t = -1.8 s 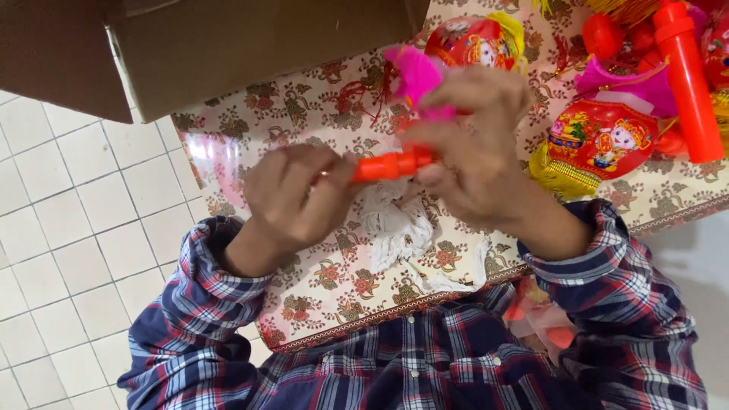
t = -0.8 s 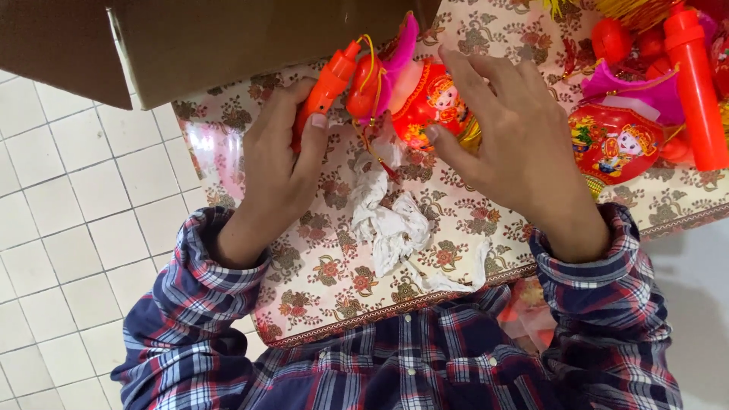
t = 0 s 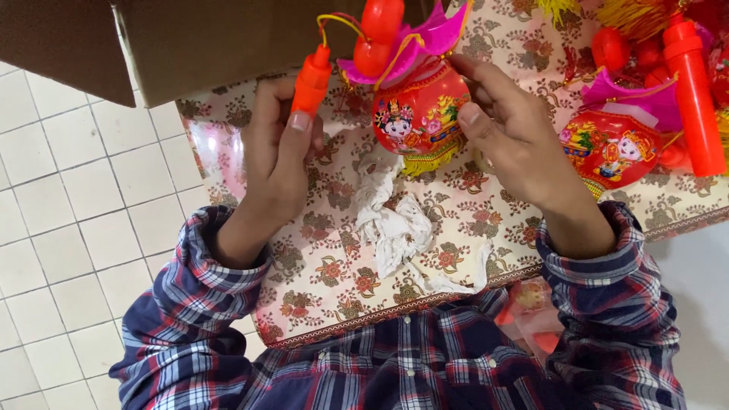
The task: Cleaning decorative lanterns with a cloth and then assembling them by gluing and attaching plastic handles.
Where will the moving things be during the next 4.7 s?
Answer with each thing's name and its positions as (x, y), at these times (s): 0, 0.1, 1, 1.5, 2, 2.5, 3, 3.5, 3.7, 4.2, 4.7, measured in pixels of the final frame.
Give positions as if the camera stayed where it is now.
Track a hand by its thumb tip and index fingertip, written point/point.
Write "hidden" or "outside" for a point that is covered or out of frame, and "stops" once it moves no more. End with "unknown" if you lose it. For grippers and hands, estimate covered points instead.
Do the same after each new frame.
red lantern with pink top and yellow fringe: (419, 105) (420, 104) (422, 105) (475, 79) (485, 67) (504, 62) stops
orange-red plastic handle tube: (306, 97) (305, 96) (311, 101) (332, 117) (363, 143) (370, 159) (379, 165) (374, 165) (362, 161) (368, 166) (374, 161)
left hand: (300, 111)/(316, 94) (297, 115)/(315, 90) (314, 121)/(316, 101) (335, 127)/(339, 118) (371, 154)/(364, 138) (390, 164)/(375, 143) (397, 177)/(382, 150) (397, 180)/(372, 154) (385, 152)/(372, 146) (397, 185)/(372, 147) (389, 177)/(374, 144)
right hand: (465, 106)/(452, 56) (466, 106)/(454, 54) (469, 107)/(457, 50) (485, 101)/(505, 33) (519, 90)/(495, 54) (388, 168)/(405, 134) (395, 172)/(414, 144) (394, 166)/(412, 142) (392, 177)/(409, 140) (397, 159)/(404, 141) (409, 143)/(405, 139)

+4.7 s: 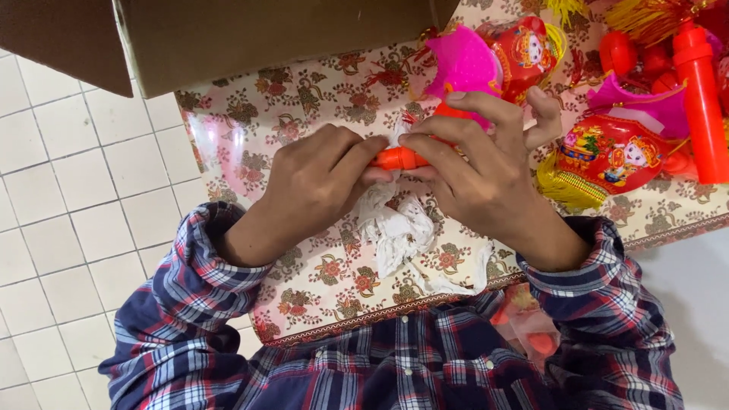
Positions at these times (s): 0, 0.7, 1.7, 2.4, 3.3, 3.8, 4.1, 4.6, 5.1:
orange-red plastic handle tube: (378, 159) (378, 158) (370, 149) (396, 153) (433, 150) (394, 162) (391, 166) (360, 162) (380, 150)
blue and white battery: hidden hidden (397, 149) (494, 154) (496, 143) (496, 143) hidden hidden hidden
blue and white battery: hidden hidden hidden hidden (510, 196) (509, 155) (489, 158) hidden hidden
left hand: (394, 177)/(379, 142) (394, 175)/(380, 138) (379, 160)/(372, 134) (402, 170)/(402, 133) (477, 167)/(472, 162) (409, 172)/(384, 148) (401, 167)/(385, 152) (389, 181)/(386, 138) (387, 161)/(383, 131)
right hand: (414, 142)/(410, 138) (413, 143)/(409, 142) (384, 192)/(405, 139) (494, 157)/(519, 161) (516, 216)/(514, 184) (498, 176)/(512, 156) (483, 173)/(495, 146) (395, 166)/(402, 152) (419, 149)/(424, 138)

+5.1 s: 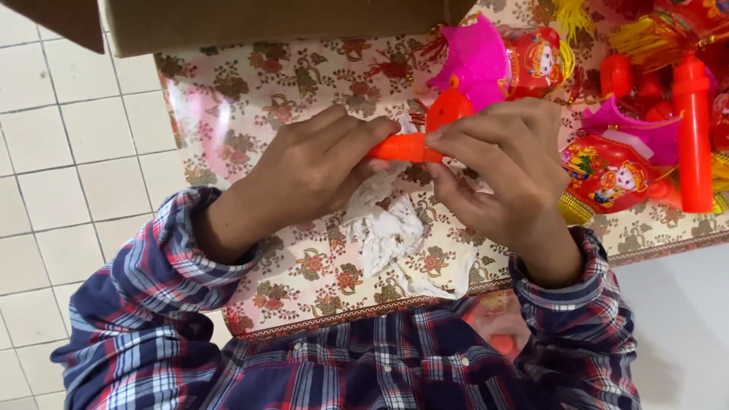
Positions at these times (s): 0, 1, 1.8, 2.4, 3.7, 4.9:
red lantern with pink top and yellow fringe: (524, 61) (524, 61) (524, 61) (524, 61) (506, 78) (340, 104)
orange-red plastic handle tube: (385, 148) (380, 142) (385, 136) (376, 133) (338, 85) (221, 65)
left hand: (391, 161)/(390, 129) (390, 149)/(379, 117) (373, 143)/(369, 127) (383, 143)/(365, 120) (349, 103)/(351, 84) (255, 89)/(253, 22)
right hand: (425, 152)/(433, 141) (433, 159)/(432, 133) (448, 156)/(450, 126) (443, 155)/(446, 131) (488, 119)/(521, 21) (396, 300)/(351, 226)

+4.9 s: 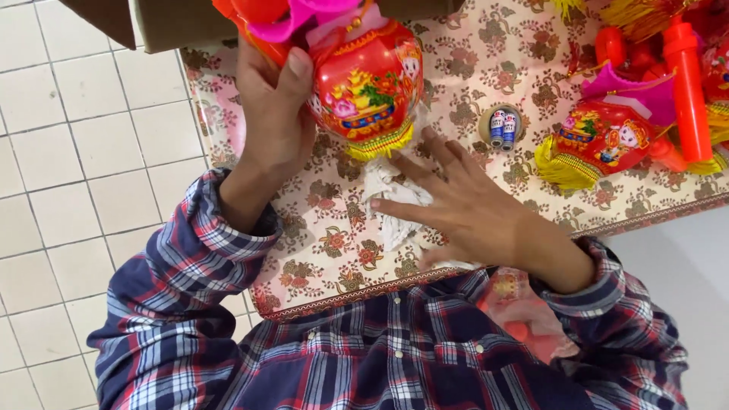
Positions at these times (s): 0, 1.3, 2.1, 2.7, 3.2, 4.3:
red lantern with pink top and yellow fringe: (364, 80) (386, 103) (404, 101) (374, 48) (385, 87) (485, 54)
orange-red plastic handle tube: (264, 41) (294, 47) (335, 87) (288, 54) (306, 79) (413, 25)
white cloth: (395, 203) hidden (419, 147) (376, 117) (449, 99) (559, 72)
left hand: (296, 60)/(290, 3) (352, 89)/(323, 13) (392, 153)/(360, 55) (363, 96)/(257, 10) (379, 117)/(287, 25) (489, 78)/outside
right hand: (421, 270)/(376, 198) (422, 187)/(433, 173) (429, 160)/(426, 136) (373, 114)/(377, 105) (436, 124)/(420, 43) (551, 67)/(551, 15)

